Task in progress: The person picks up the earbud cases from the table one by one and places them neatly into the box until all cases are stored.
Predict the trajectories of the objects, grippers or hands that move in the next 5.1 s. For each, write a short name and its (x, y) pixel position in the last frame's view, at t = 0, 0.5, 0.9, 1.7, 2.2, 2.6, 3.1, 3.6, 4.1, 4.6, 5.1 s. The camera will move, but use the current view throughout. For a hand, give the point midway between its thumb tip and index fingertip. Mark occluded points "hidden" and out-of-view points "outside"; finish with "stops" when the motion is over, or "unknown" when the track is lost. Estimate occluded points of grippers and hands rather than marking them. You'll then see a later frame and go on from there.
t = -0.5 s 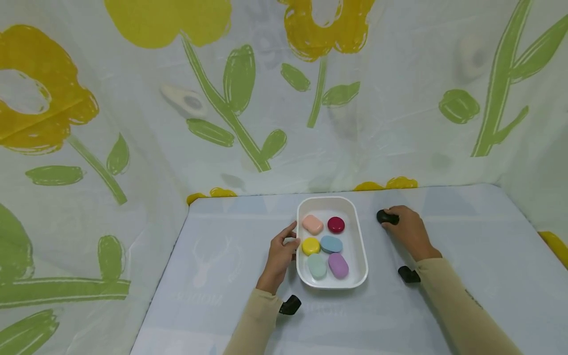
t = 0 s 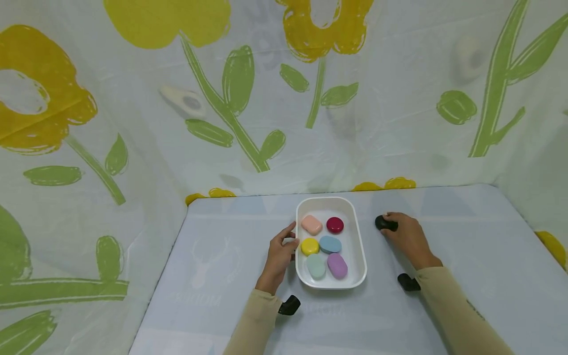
dark green oval earbud case: (385, 224) (385, 228) (385, 231) (385, 234) (384, 237) (380, 238) (367, 216) (333, 213) (326, 212) stops
right hand: (383, 225) (383, 230) (383, 233) (383, 237) (382, 240) (379, 240) (367, 219) (330, 217) (322, 215) (321, 215) (330, 215)

